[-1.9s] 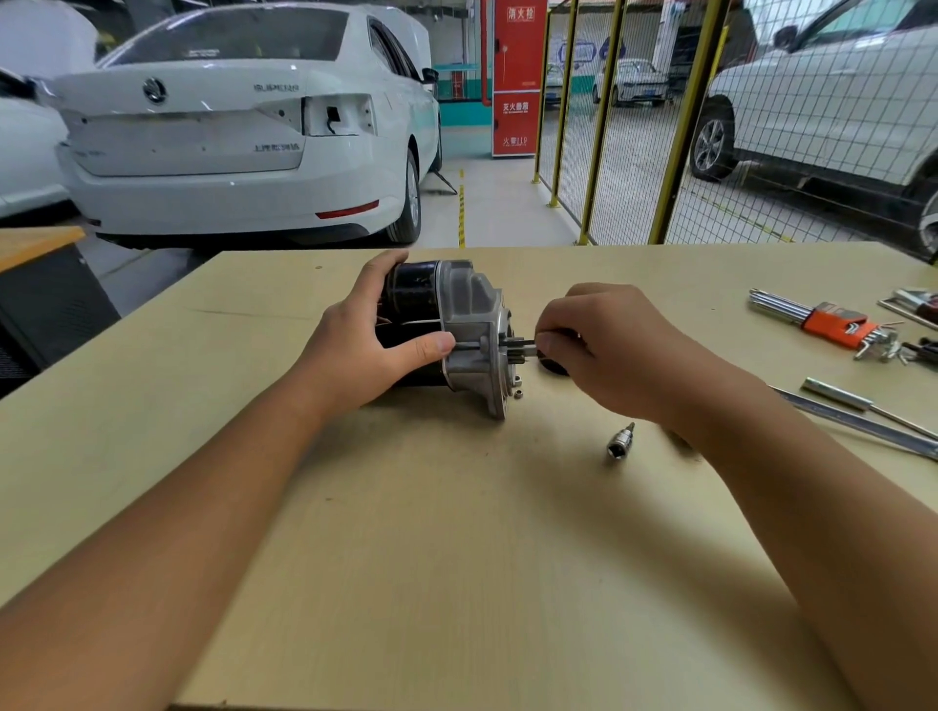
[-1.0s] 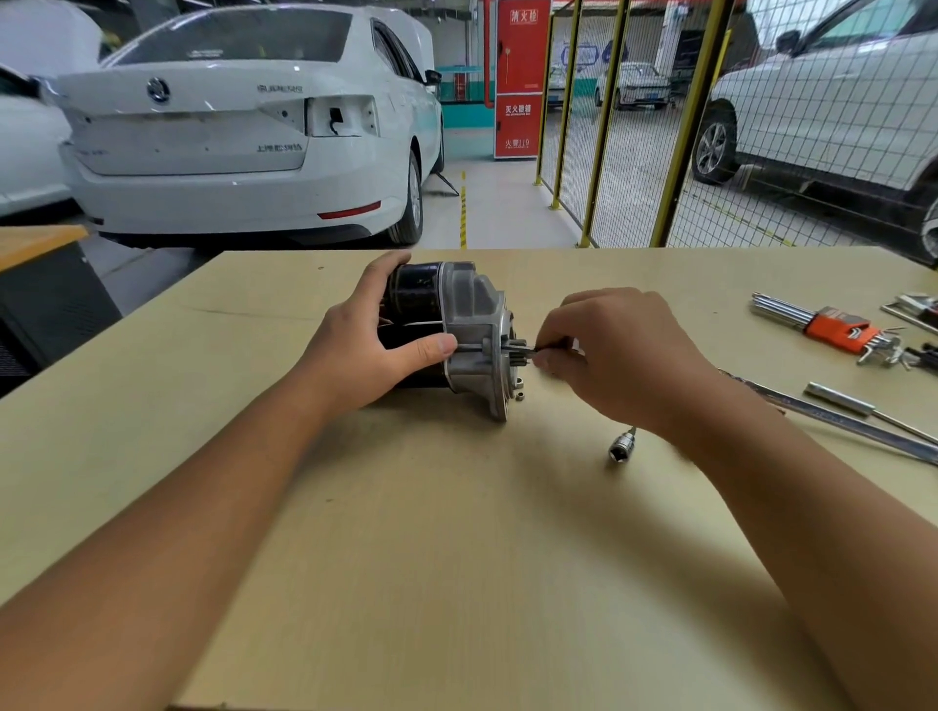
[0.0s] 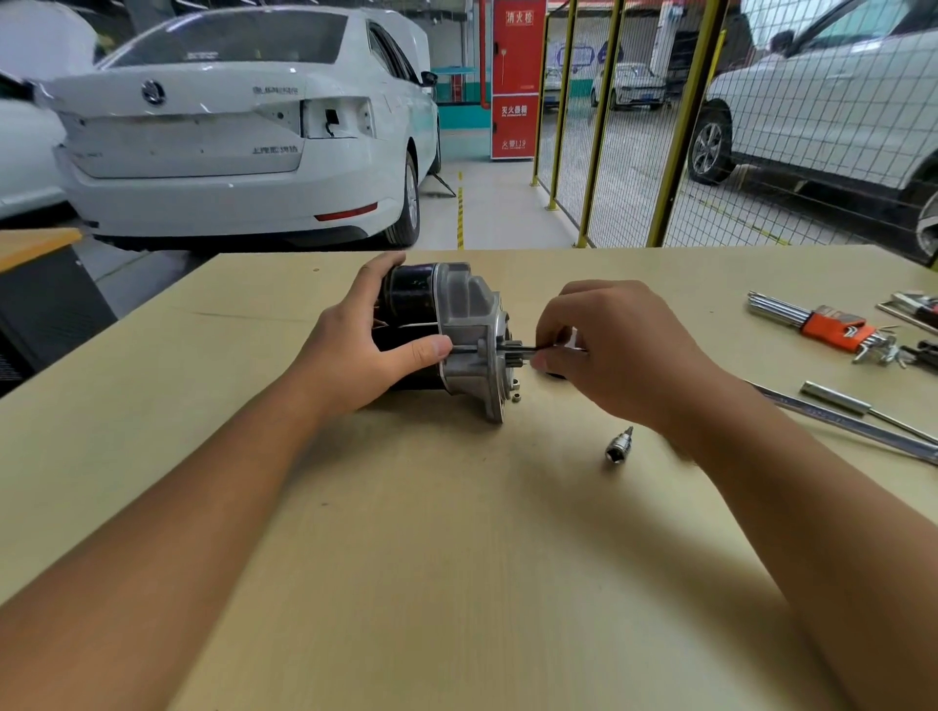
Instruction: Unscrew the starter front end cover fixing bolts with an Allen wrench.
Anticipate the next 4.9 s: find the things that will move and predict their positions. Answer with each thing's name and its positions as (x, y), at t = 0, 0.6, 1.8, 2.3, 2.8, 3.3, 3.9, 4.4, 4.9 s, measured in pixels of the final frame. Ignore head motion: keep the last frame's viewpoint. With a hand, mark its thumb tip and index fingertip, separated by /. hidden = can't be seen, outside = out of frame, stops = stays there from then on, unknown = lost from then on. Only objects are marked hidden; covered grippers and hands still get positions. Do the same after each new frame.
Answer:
black Allen wrench: (533, 349) (532, 350) (513, 347) (535, 351) (522, 349) (523, 362) (533, 364) (532, 365) (524, 364)
left hand: (446, 338)/(403, 248) (446, 340)/(406, 252) (445, 339)/(404, 250) (446, 338)/(404, 250) (447, 340)/(409, 251) (460, 351)/(430, 278) (465, 352)/(428, 270) stops
right hand: (529, 349)/(534, 345) (528, 349)/(536, 353) (520, 342)/(529, 350) (524, 355)/(531, 346) (526, 343)/(534, 347) (529, 360)/(545, 363) (533, 368)/(539, 363) (530, 372)/(540, 362) (529, 360)/(545, 367)

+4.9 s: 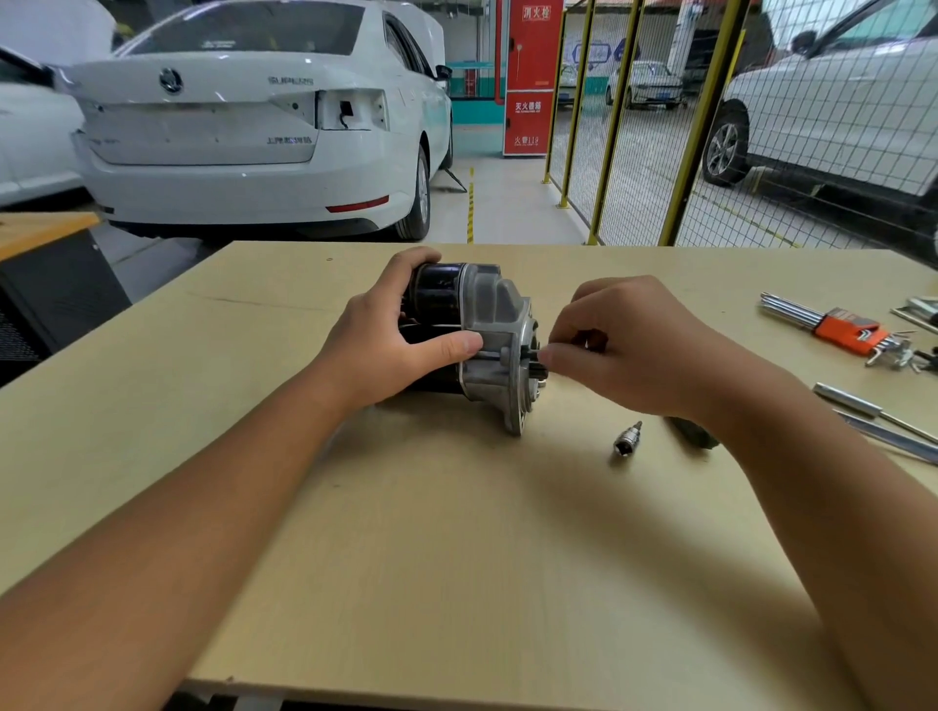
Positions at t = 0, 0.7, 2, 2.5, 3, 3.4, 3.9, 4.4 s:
left hand: (476, 342)/(444, 259) (476, 341)/(444, 258) (477, 339)/(444, 259) (477, 338)/(444, 258) (486, 344)/(442, 258) (491, 354)/(446, 251) (488, 395)/(447, 249) (491, 333)/(443, 250)
right hand: (541, 351)/(557, 359) (538, 368)/(556, 359) (552, 363)/(561, 374) (557, 350)/(557, 361) (546, 361)/(562, 351) (554, 348)/(559, 360) (546, 361)/(555, 354) (556, 337)/(560, 346)

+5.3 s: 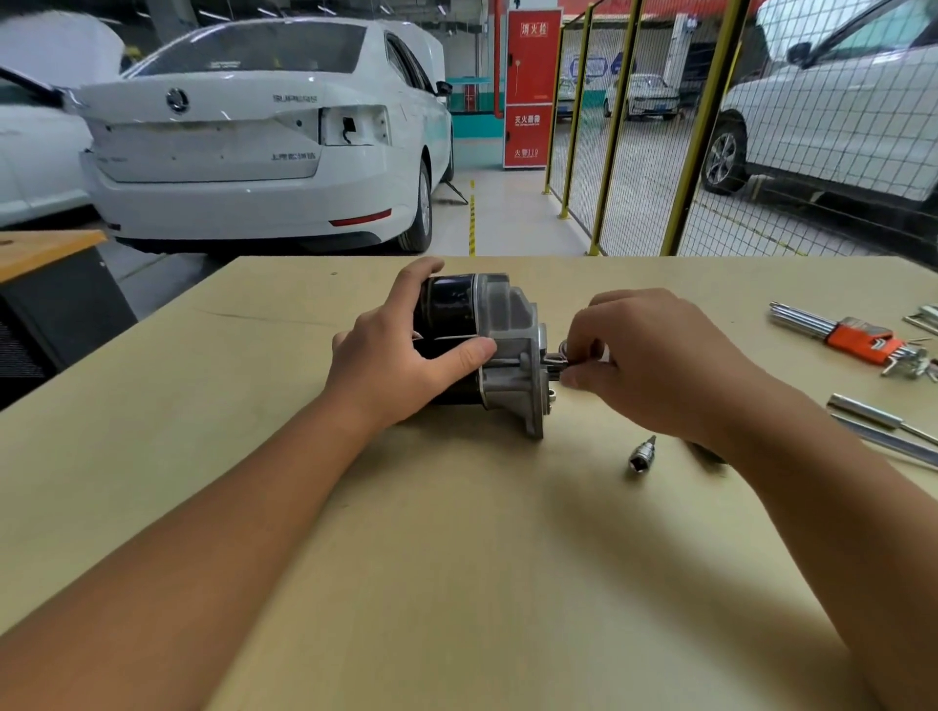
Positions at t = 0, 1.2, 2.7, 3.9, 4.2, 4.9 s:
right hand: (557, 368)/(570, 363) (567, 351)/(557, 362) (556, 350)/(560, 362) (551, 362)/(554, 362) (553, 349)/(553, 364) (553, 361)/(556, 366)

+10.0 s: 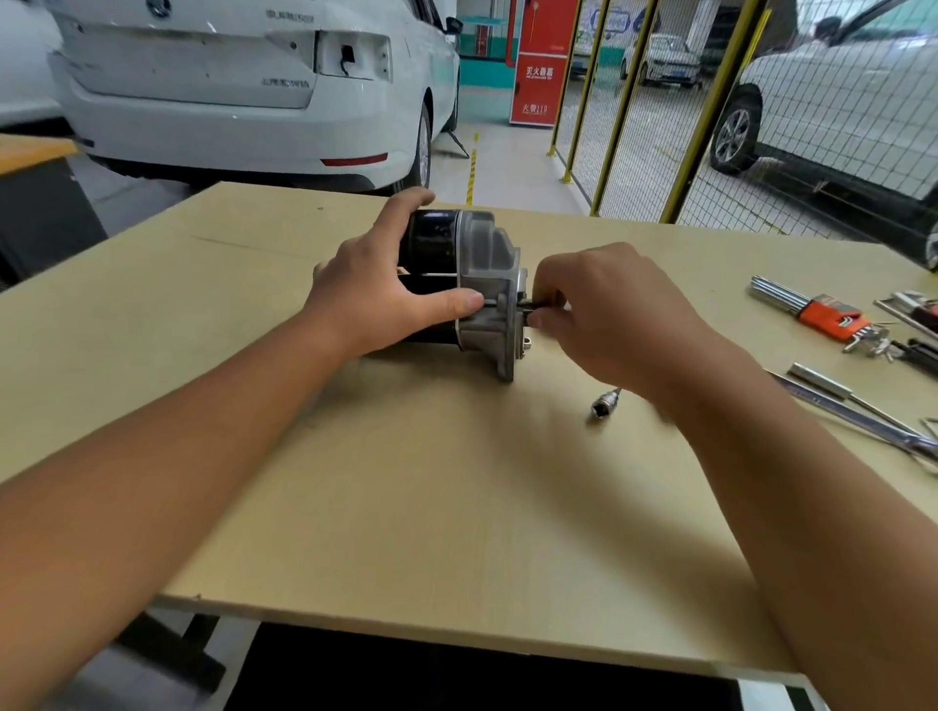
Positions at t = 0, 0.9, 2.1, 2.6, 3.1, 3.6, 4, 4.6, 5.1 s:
left hand: (485, 294)/(437, 200) (482, 279)/(425, 190) (486, 294)/(434, 194) (467, 257)/(428, 193) (441, 229)/(405, 189) (470, 264)/(448, 204) (531, 304)/(520, 305) (518, 305)/(519, 311) (511, 307)/(516, 310)
right hand: (532, 302)/(537, 305) (541, 305)/(537, 320) (532, 299)/(534, 313) (535, 304)/(543, 315) (540, 293)/(537, 299) (553, 297)/(553, 306) (542, 302)/(550, 299) (557, 285)/(560, 299) (557, 291)/(565, 302)

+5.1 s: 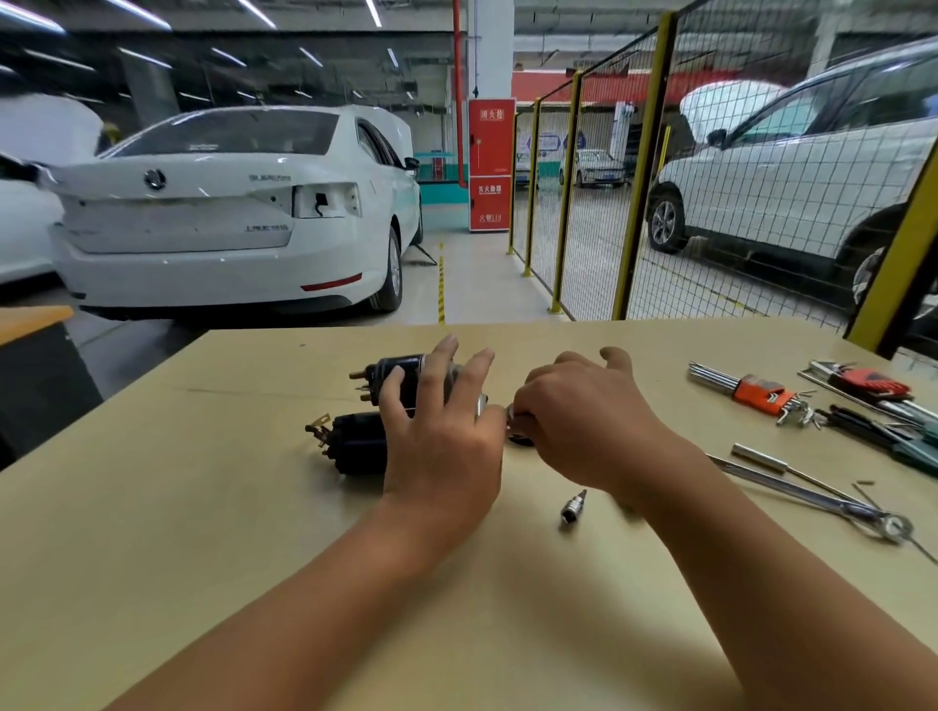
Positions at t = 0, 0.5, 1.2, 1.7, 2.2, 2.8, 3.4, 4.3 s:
black Allen wrench: (510, 425) (513, 422) (507, 428) (502, 426) (508, 421) (521, 391) (506, 409) (518, 410)
left hand: (476, 431)/(480, 434) (484, 425)/(483, 431) (429, 424)/(390, 351) (447, 426)/(387, 346) (453, 428)/(388, 347) (453, 426)/(388, 347) (446, 418)/(390, 345) (472, 460)/(421, 348)
right hand: (512, 413)/(521, 420) (512, 416)/(515, 421) (495, 436)/(513, 435) (493, 424)/(502, 423) (508, 422)/(517, 419) (496, 391)/(513, 418) (482, 409)/(500, 431) (506, 416)/(507, 422)

